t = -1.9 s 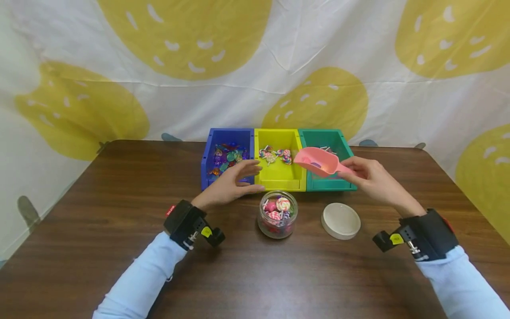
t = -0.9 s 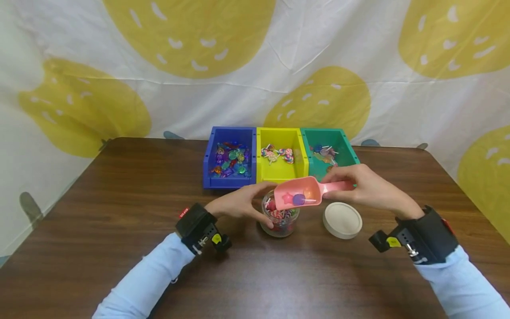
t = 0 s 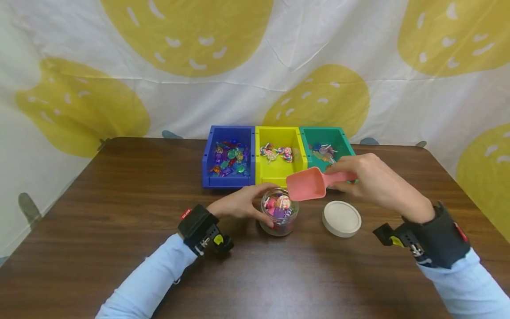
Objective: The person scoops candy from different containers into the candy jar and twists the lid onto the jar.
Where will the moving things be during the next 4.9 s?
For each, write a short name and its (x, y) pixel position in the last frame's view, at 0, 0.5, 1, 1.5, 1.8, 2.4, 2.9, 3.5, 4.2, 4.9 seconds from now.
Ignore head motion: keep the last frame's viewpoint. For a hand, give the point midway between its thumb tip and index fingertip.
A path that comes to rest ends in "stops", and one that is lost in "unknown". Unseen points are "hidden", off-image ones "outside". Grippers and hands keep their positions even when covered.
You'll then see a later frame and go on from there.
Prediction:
pink plastic scoop: (313, 183) (336, 158) (331, 169) stops
round white jar lid: (342, 218) (342, 218) (342, 218) (342, 218) (341, 217) (315, 194) (281, 202) stops
right hand: (321, 181) (338, 163) (333, 175) (329, 188) (325, 214) (302, 194) (274, 200) (270, 201) (270, 203) (272, 198)

